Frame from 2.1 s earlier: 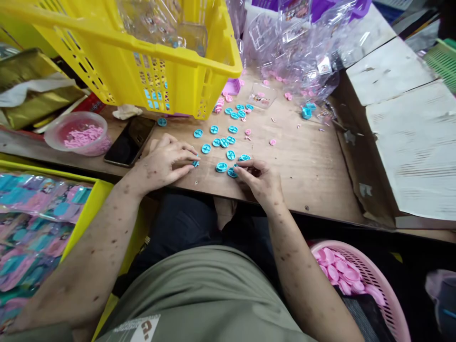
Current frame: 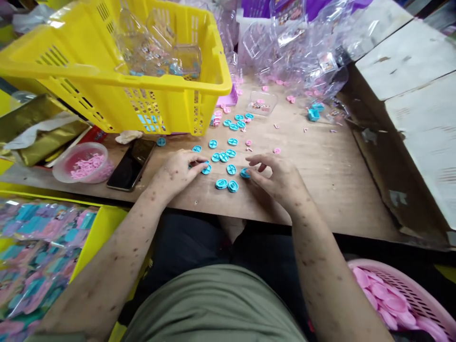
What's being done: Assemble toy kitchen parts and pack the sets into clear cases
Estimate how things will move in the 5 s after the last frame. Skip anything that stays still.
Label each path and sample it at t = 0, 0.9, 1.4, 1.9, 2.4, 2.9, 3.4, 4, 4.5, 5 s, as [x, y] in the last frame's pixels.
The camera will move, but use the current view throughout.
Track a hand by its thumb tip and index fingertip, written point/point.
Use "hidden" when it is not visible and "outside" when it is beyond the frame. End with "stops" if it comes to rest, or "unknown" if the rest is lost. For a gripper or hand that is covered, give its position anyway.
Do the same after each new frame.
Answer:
small blue toy wheel: [206, 168] [208, 171] [187, 168] [188, 169] [183, 170] [181, 168] [176, 161] [191, 170] [205, 175] [200, 173]
small blue toy wheel: [245, 173] [246, 174] [239, 171] [230, 169] [233, 169] [232, 170] [233, 156] [231, 158] [230, 161] [239, 166]
left hand: [206, 165]/[209, 162] [209, 170]/[208, 169] [184, 163]/[190, 160] [187, 171]/[192, 165] [184, 174]/[190, 170] [182, 170]/[188, 165] [177, 163]/[181, 158] [191, 173]/[197, 168] [202, 175]/[207, 175] [200, 173]/[201, 172]
right hand: [248, 171]/[245, 162] [250, 169]/[241, 163] [207, 173]/[198, 167] [226, 163]/[220, 159] [236, 165]/[234, 167] [234, 167]/[233, 171] [225, 159]/[223, 156] [211, 172]/[203, 160] [231, 162]/[227, 158] [208, 143]/[201, 141]

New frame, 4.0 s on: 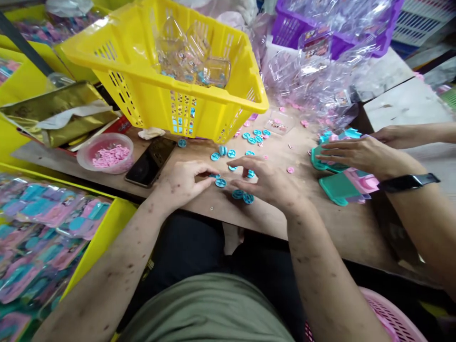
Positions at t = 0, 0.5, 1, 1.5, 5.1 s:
small blue toy wheel: [214, 176] [223, 183] [221, 181] [221, 183] hidden
small blue toy wheel: [250, 170] [249, 172] [258, 179] [266, 186] hidden
left hand: [215, 179]/[220, 175] [221, 182]/[224, 183] [221, 181]/[221, 179] [220, 184]/[220, 184] [234, 189]/[224, 187]
right hand: [232, 181]/[225, 168] [252, 174]/[247, 169] [229, 152]/[222, 149] [285, 187]/[286, 178] outside

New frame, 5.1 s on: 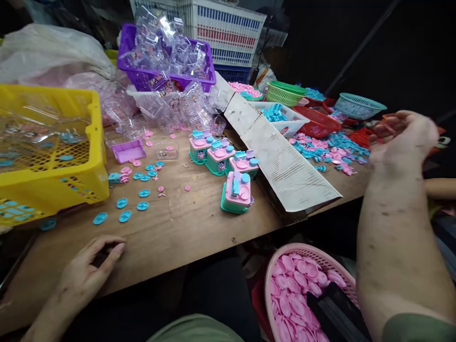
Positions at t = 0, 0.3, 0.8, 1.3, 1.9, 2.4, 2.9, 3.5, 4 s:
pink and teal toy kitchen set: [237, 193] [237, 193] [165, 236] [174, 229] [171, 223] [170, 222] [157, 229] [168, 227] [172, 225]
clear plastic cover: hidden hidden hidden [147, 147] [110, 239] [138, 219] [115, 246] [108, 253] [113, 247]
left hand: [124, 244]/[122, 244] [123, 248]/[126, 241] [166, 273]/[136, 215] [169, 271]/[127, 218] [166, 265]/[131, 216] [166, 265]/[125, 216] unknown
right hand: [396, 124]/[386, 117] [249, 179]/[249, 158] [139, 242]/[126, 210] [127, 141]/[156, 136] [78, 248]/[111, 200] [121, 210]/[129, 198] [95, 226]/[111, 211] [90, 244]/[97, 221] [95, 244]/[108, 220]

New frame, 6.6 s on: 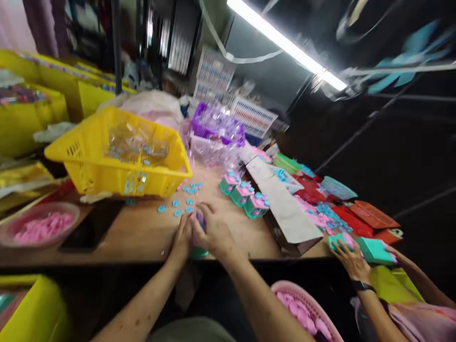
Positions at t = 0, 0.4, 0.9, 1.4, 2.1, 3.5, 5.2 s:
pink and teal toy kitchen set: [199, 236] [199, 232] [199, 235] [202, 234] [203, 231] [204, 234] [154, 216]
clear plastic cover: [199, 224] [196, 227] [197, 229] [199, 229] [201, 227] [204, 226] [154, 208]
right hand: [193, 216]/[195, 206] [201, 215]/[197, 206] [198, 216]/[192, 208] [199, 217]/[195, 208] [199, 217]/[194, 208] [209, 223]/[208, 218] [183, 159]/[183, 149]

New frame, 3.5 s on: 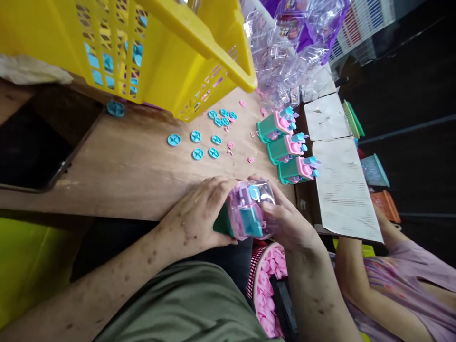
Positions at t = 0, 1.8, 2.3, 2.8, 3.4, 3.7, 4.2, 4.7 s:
pink and teal toy kitchen set: [242, 212] [155, 159] stops
pink and teal toy kitchen set: [297, 170] hidden [243, 208] [238, 192] [246, 196] [246, 197] [249, 197] [238, 194]
clear plastic cover: [252, 208] [155, 147] stops
clear plastic cover: hidden hidden [331, 83] [283, 197] [271, 210] [266, 209] [266, 204] [250, 195]
right hand: [258, 200]/[247, 182] [223, 45]/[228, 15] [343, 80]/[327, 55] [277, 196]/[275, 163] [267, 191]/[259, 175] [265, 194]/[255, 176] [260, 194]/[251, 177] [263, 185]/[257, 155]

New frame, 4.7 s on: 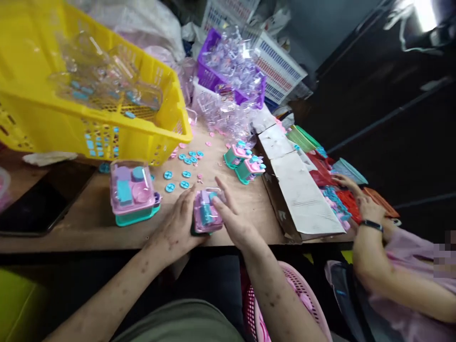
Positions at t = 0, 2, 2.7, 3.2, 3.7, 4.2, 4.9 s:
pink and teal toy kitchen set: [207, 212] [176, 196] stops
pink and teal toy kitchen set: [250, 169] hidden [233, 214] stops
clear plastic cover: [209, 208] [177, 189] stops
clear plastic cover: hidden hidden [248, 208] [235, 212] stops
right hand: [212, 197]/[215, 177] [195, 115]/[197, 107] [244, 214]/[247, 182] [241, 203]/[237, 190] [236, 208]/[230, 190] [236, 207]/[230, 189] [239, 207]/[233, 194]

